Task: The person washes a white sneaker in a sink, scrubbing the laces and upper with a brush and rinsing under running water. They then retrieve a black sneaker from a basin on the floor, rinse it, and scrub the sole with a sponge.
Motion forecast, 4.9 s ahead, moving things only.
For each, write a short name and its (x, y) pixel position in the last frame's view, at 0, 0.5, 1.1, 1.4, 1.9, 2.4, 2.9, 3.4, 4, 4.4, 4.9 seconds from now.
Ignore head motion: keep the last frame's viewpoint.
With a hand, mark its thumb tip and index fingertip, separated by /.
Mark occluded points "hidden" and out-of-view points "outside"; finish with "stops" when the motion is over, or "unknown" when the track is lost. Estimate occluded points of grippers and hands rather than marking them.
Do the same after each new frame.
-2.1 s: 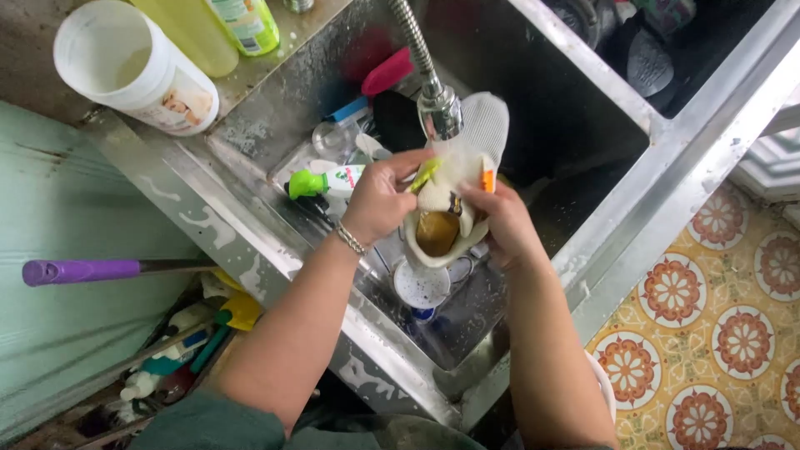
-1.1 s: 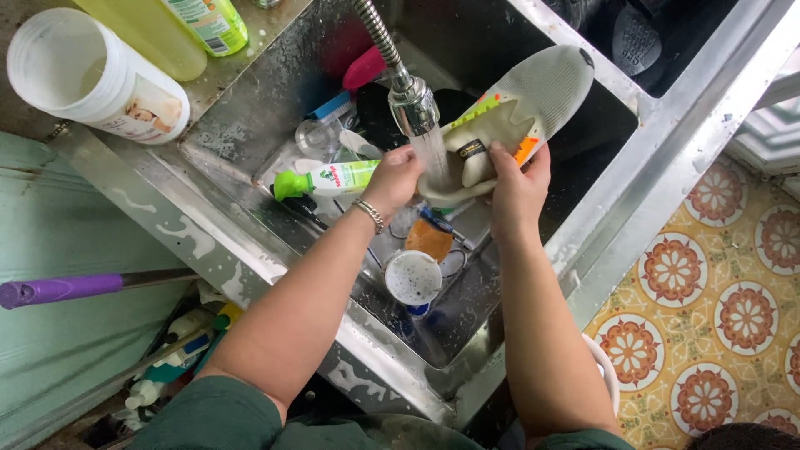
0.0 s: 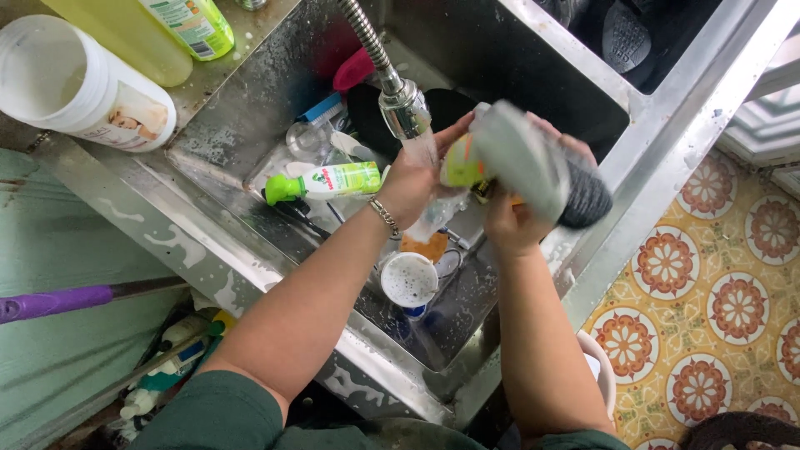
white sneaker with neon yellow and orange accents: (519, 162) (451, 183) (410, 232) (410, 235) (423, 216) (430, 178) (428, 167) (431, 153) (507, 106) (492, 111) (431, 175)
left hand: (466, 186)/(474, 118) (433, 139)/(439, 120) (459, 183)/(422, 163) (449, 185)/(428, 165) (456, 165)/(425, 149) (455, 138)/(426, 134) (448, 130)/(418, 128) (450, 124)/(432, 119) (446, 172)/(435, 166) (429, 170)/(422, 163) (408, 157)/(402, 138)
right hand: (499, 159)/(558, 137) (444, 196)/(472, 178) (406, 230)/(415, 218) (396, 222)/(412, 223) (398, 206)/(419, 206) (420, 192)/(431, 178) (412, 171)/(427, 159) (411, 182)/(433, 153) (469, 118)/(508, 109) (471, 131)/(515, 116) (437, 190)/(463, 181)

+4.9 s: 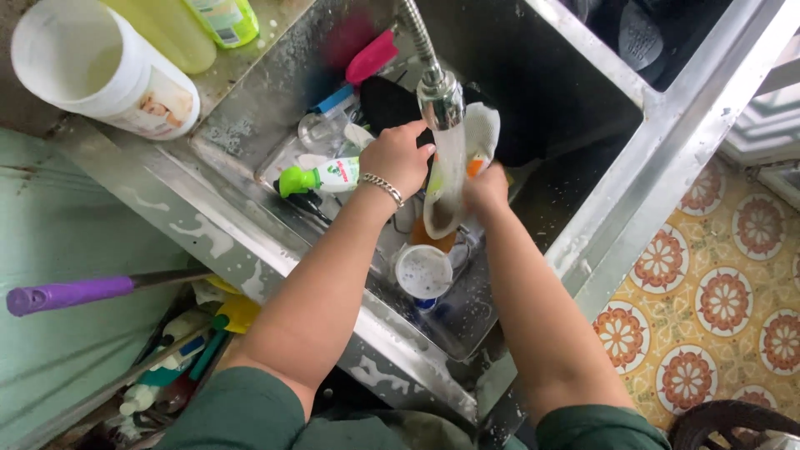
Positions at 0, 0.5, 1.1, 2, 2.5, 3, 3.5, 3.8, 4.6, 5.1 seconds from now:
bundle of off-white shoelaces: hidden hidden (419, 267) (453, 240) (447, 254) hidden hidden hidden hidden hidden
left hand: (432, 147)/(425, 128) (434, 130)/(424, 112) (435, 194)/(431, 180) (427, 203)/(473, 179) (422, 204)/(467, 181) (448, 228)/(444, 194) (427, 200)/(464, 183) (458, 240)/(446, 192) (413, 192)/(440, 174) (396, 201)/(436, 176)
right hand: (454, 182)/(478, 172) (405, 277)/(418, 265) (431, 261)/(430, 264) (523, 295)/(529, 255) (466, 227)/(475, 180) (428, 221)/(442, 169) (441, 218)/(454, 173) (432, 217)/(452, 168) (433, 215)/(437, 175) (413, 219)/(409, 170)

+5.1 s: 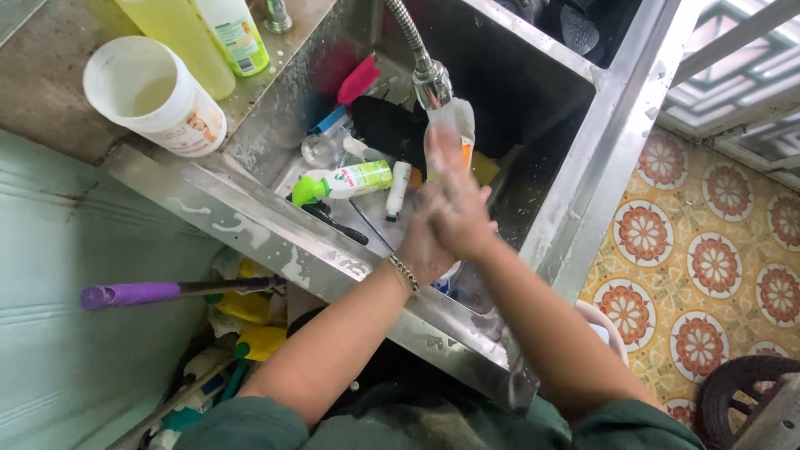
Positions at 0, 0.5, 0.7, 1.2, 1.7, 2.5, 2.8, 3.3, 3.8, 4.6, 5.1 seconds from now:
white spray bottle with green trigger: (345, 181) (345, 181) (345, 181) (345, 181) (345, 181) (345, 181) (345, 181) (367, 192) (399, 209) (381, 222) (368, 221)
left hand: (407, 184)/(437, 159) (400, 174)/(432, 154) (400, 177)/(445, 167) (438, 181)/(448, 148) (420, 171)/(449, 161) (341, 154)/(346, 160) (300, 142)/(322, 148) (242, 155)/(298, 128) (278, 136)/(328, 110) (259, 120)/(303, 141) (296, 115)/(330, 130)
right hand: (425, 191)/(416, 151) (421, 218)/(419, 174) (425, 195)/(431, 151) (417, 205)/(420, 152) (432, 195)/(428, 152) (376, 151)/(372, 133) (353, 180)/(352, 157) (356, 187)/(357, 150) (375, 200)/(372, 182) (351, 222)/(339, 194) (370, 180)/(374, 163)

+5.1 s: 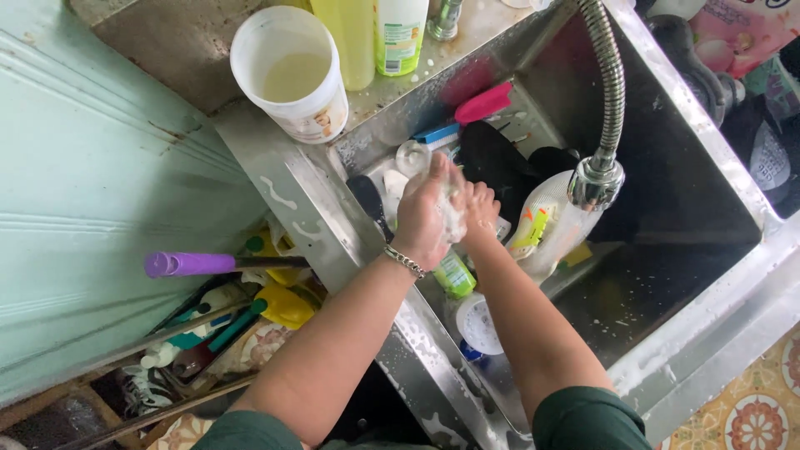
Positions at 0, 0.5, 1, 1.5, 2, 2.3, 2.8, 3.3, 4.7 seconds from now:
bundle of off-white shoelaces: hidden (474, 185) (522, 339) hidden hidden hidden hidden hidden (505, 374)
white scrub brush with dark bristles: hidden (497, 222) (547, 334) (531, 384) (502, 394) (520, 401) (510, 400) (498, 406) (544, 372)
left hand: (429, 149)/(457, 177) (481, 200)/(487, 178) (544, 360)/(542, 366) (513, 398)/(531, 368) (519, 407)/(538, 380) (520, 404)/(524, 400) (508, 404)/(512, 383) (506, 390)/(509, 365) (492, 381)/(487, 382)
right hand: (451, 206)/(464, 190) (502, 230)/(496, 226) (579, 333)/(582, 343) (562, 364)/(568, 383) (549, 370)/(553, 389) (562, 379)/(570, 405) (562, 374)/(563, 395) (559, 379)/(560, 399) (565, 367)/(571, 386)

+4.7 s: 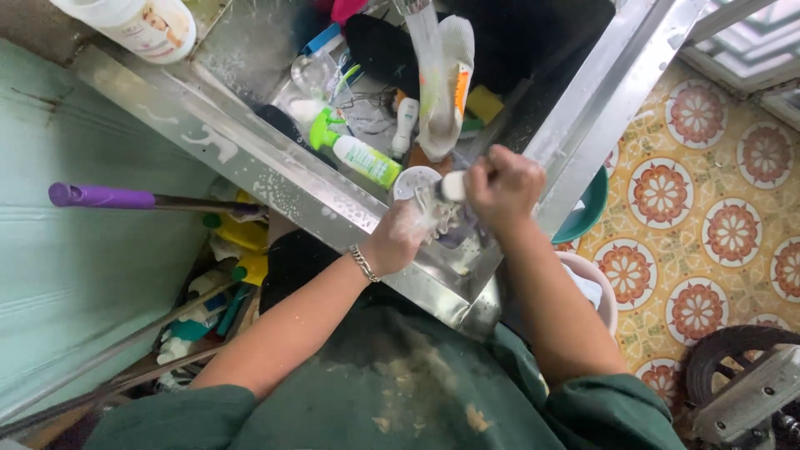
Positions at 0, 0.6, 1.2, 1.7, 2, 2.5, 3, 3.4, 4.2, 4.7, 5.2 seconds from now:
bundle of off-white shoelaces: (438, 215) (428, 193) (426, 189) (431, 204) (436, 230) (426, 229) (427, 237) (429, 233) (429, 207) (430, 186) (441, 232)
white scrub brush with dark bristles: (454, 188) (426, 217) (515, 178) (420, 231) (443, 211) (440, 214) (430, 223) (429, 213) (415, 237) (492, 179) (448, 218)
left hand: (427, 224)/(426, 228) (438, 224)/(436, 215) (400, 170)/(427, 185) (443, 234)/(452, 199) (437, 234)/(449, 216) (440, 231)/(455, 211) (442, 229)/(447, 216) (444, 236)/(451, 202) (445, 240)/(451, 198) (424, 202)/(438, 166) (450, 224)/(456, 221)
right hand: (469, 177)/(478, 189) (461, 183)/(466, 198) (539, 165)/(537, 192) (456, 190)/(464, 212) (468, 188)/(477, 207) (460, 190)/(470, 208) (453, 192)/(468, 211) (459, 181)/(474, 197) (451, 188)/(458, 205) (526, 163)/(529, 190) (475, 187)/(482, 213)

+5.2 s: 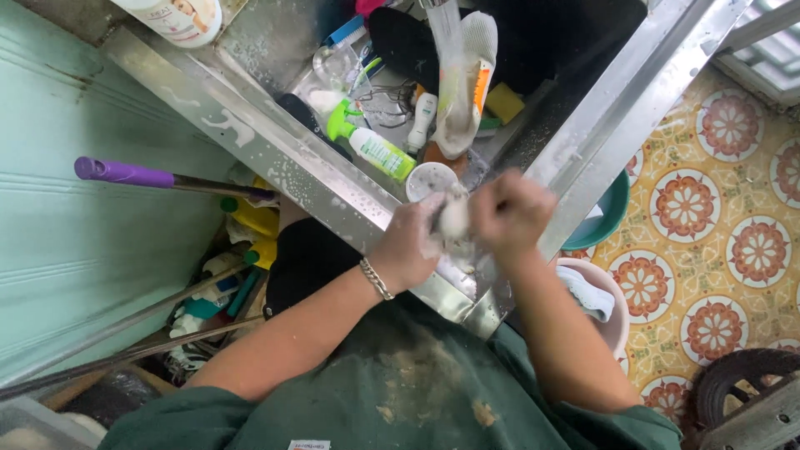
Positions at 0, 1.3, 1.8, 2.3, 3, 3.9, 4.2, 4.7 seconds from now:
bundle of off-white shoelaces: (448, 231) (438, 79) (500, 60) hidden hidden (457, 51) (458, 55) (451, 65)
left hand: (457, 224)/(463, 222) (443, 83)/(441, 78) (439, 43)/(441, 32) (488, 33)/(492, 38) outside (444, 30)/(463, 10) (445, 39)/(470, 12) (440, 22)/(454, 45)
right hand: (484, 188)/(490, 215) (442, 59)/(438, 52) (519, 18)/(503, 17) (501, 20)/outside (446, 23)/(452, 0) (533, 27)/(503, 3) (550, 41)/(545, 15) (519, 41)/(503, 34)

